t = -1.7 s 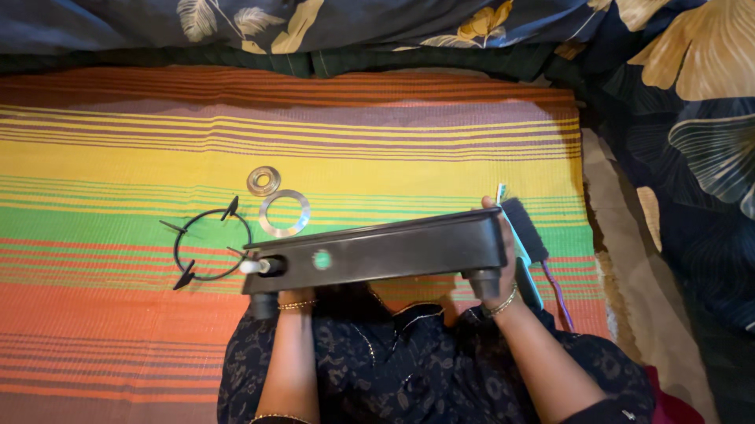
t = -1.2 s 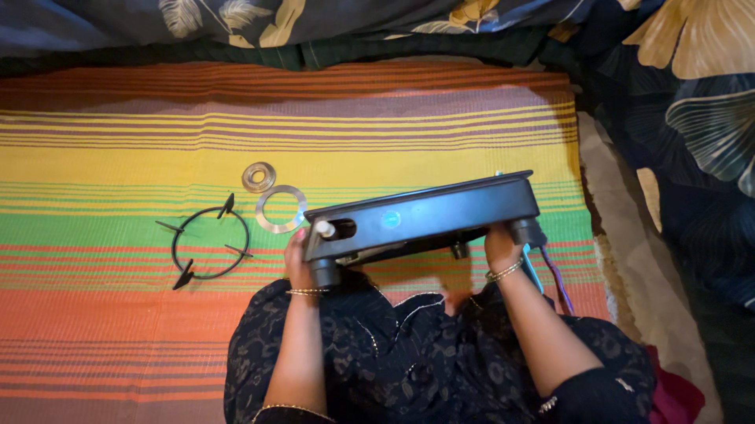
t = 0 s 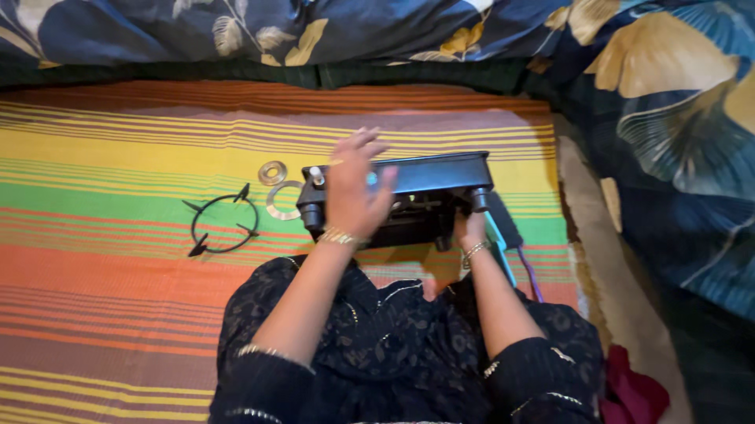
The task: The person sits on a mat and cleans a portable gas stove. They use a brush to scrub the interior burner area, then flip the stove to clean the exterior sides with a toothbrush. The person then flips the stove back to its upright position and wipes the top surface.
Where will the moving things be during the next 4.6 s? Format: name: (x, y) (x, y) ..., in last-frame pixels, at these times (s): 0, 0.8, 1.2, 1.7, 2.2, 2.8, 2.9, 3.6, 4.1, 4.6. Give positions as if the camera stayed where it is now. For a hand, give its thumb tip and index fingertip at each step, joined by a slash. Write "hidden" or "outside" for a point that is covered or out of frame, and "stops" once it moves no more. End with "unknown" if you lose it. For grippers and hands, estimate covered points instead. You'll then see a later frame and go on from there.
black portable gas stove: (396, 198) (406, 197) (401, 194) (401, 192) (407, 197) (409, 204) (410, 205) (413, 202) (413, 195) (414, 194)
purple toothbrush with pink head: (530, 273) hidden hidden (565, 214) (526, 157) (516, 162) (507, 164) (510, 161) (510, 164) (504, 171)
left hand: (387, 171)/(379, 147) (441, 150)/(400, 163) (435, 148)/(406, 163) (428, 145)/(404, 163) (425, 159)/(411, 170) (431, 175)/(418, 173) (431, 176)/(419, 173) (418, 168)/(424, 142) (413, 149)/(410, 124) (416, 157)/(402, 123)
right hand: (456, 203)/(466, 192) (527, 237)/(541, 229) (514, 255)/(538, 254) (558, 221)/(563, 221) (526, 167)/(523, 160) (527, 176)/(513, 169) (524, 177)/(507, 169) (519, 184)/(504, 171) (531, 194)/(507, 175) (525, 194)/(500, 180)

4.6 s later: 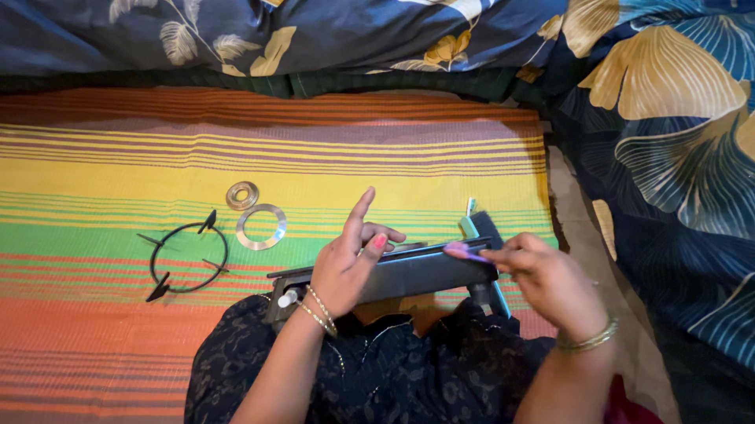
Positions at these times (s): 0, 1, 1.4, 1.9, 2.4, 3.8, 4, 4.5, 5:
black portable gas stove: (385, 279) (383, 279) (381, 283) (382, 276) (381, 270) (382, 268) stops
purple toothbrush with pink head: (488, 259) (447, 277) (588, 308) hidden hidden (569, 309) (539, 315) (545, 376) (545, 376)
left hand: (385, 237)/(369, 189) (384, 236)/(356, 185) (381, 234)/(355, 184) (405, 252)/(393, 217) (405, 238)/(394, 224) (405, 237)/(395, 228) (405, 235)/(398, 227) (402, 232)/(396, 224) (400, 230)/(395, 224)
right hand: (512, 266)/(483, 250) (455, 275)/(444, 266) (572, 265)/(562, 248) (520, 245)/(517, 222) (521, 251)/(507, 236) (528, 235)/(529, 241) (503, 257)/(508, 261) (468, 257)/(475, 255) (456, 251)/(463, 249)

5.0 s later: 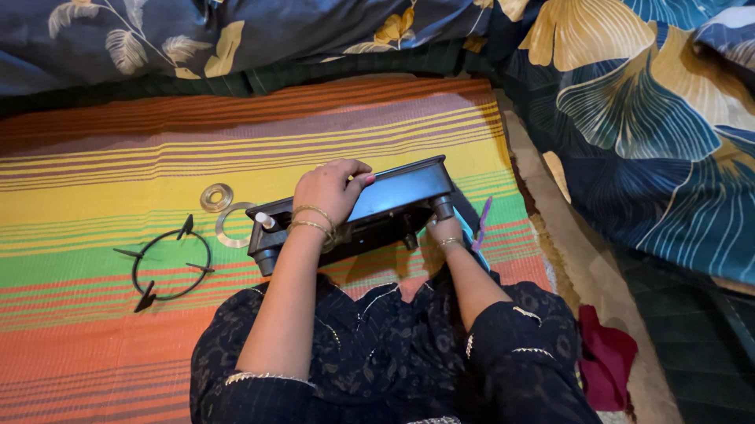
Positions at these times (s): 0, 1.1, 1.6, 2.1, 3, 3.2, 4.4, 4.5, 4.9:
green and white toothbrush: hidden (473, 132) (438, 171) (433, 173) (485, 166) (486, 164) (418, 180) stops
left hand: (371, 177)/(366, 175) (370, 177)/(365, 173) (369, 176)/(358, 140) (358, 187)/(369, 161) (372, 184)/(373, 181) (372, 184)/(373, 181) (364, 174)/(352, 141) (364, 177)/(353, 144) (304, 224)/(244, 198)
right hand: (431, 216)/(438, 214) (490, 157)/(486, 149) (474, 176)/(464, 167) (475, 162)/(461, 158) (522, 150)/(518, 157) (522, 151)/(520, 156) (443, 166)/(442, 173) (441, 165)/(440, 171) (437, 164)/(439, 169)

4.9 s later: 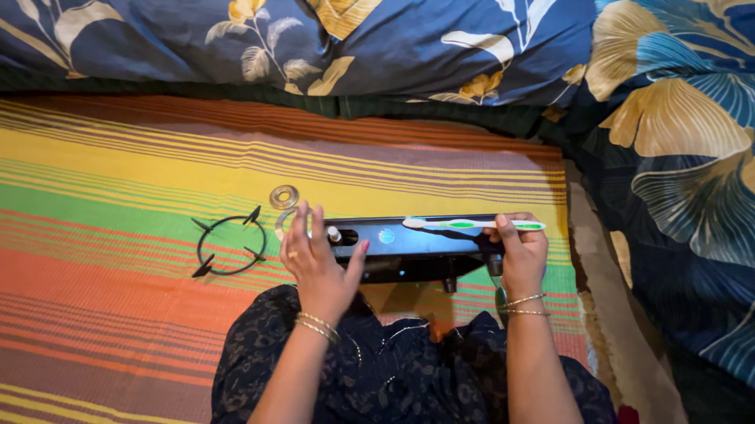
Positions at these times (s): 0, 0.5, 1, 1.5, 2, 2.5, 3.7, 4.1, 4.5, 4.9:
green and white toothbrush: (474, 224) (429, 235) (430, 232) (566, 221) (453, 219) (525, 217) (428, 245) (408, 243) (477, 233) (446, 235)
left hand: (365, 244)/(322, 208) (370, 254)/(332, 219) (371, 256)/(335, 221) (367, 235)/(332, 204) (366, 235)/(333, 204) (366, 236)/(328, 209) (363, 244)/(332, 221) stops
right hand: (500, 217)/(501, 223) (453, 233)/(455, 234) (454, 228)/(455, 231) (594, 218)/(594, 221) (476, 218)/(477, 223) (556, 213)/(559, 218) (457, 245)/(457, 247) (430, 250)/(430, 253) (504, 238)/(505, 239) (470, 238)/(471, 239)

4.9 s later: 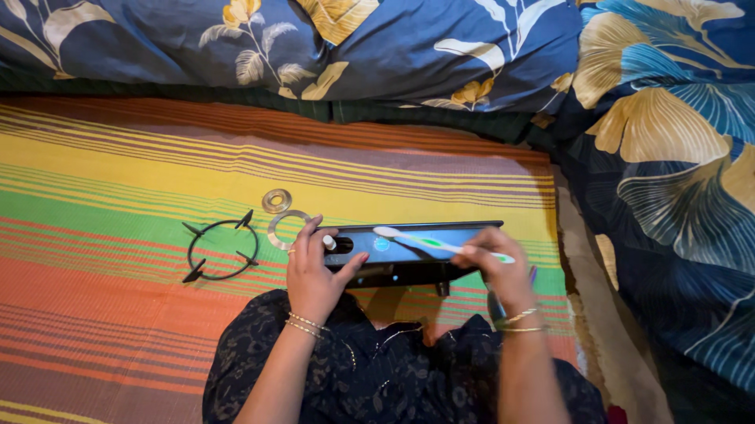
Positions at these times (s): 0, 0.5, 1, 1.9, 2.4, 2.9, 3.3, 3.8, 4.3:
green and white toothbrush: (444, 245) (533, 244) (423, 251) (416, 250) (540, 246) (405, 254) (544, 248) (556, 250) (463, 247)
right hand: (468, 248)/(468, 249) (561, 247)/(562, 247) (449, 255)/(448, 258) (444, 253)/(442, 255) (567, 249)/(564, 252) (430, 261)/(429, 263) (579, 254)/(571, 249) (601, 251)/(594, 252) (498, 246)/(495, 248)

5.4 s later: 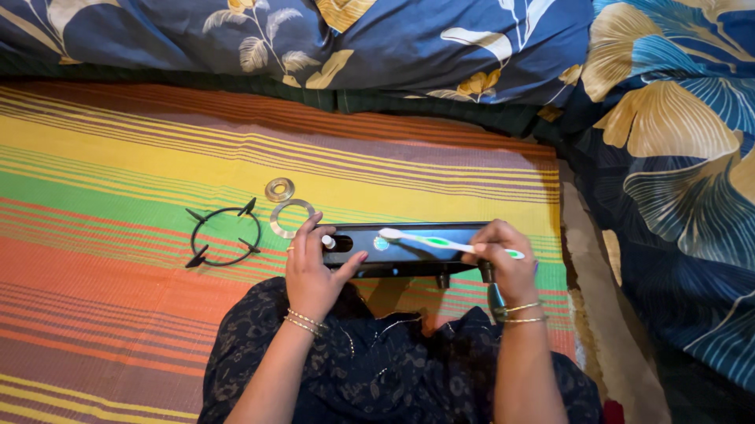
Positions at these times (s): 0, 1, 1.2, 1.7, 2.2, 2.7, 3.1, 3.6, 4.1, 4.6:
green and white toothbrush: (451, 244) (444, 243) (438, 246) (432, 244) (428, 243) (491, 242) (425, 243) (467, 239) (522, 242) (401, 247)
right hand: (483, 246)/(480, 247) (478, 243)/(476, 245) (470, 246)/(468, 248) (462, 247)/(463, 248) (456, 245)/(457, 247) (518, 240)/(516, 240) (454, 247)/(455, 248) (491, 241)/(495, 241) (549, 244)/(545, 241) (422, 255)/(424, 255)

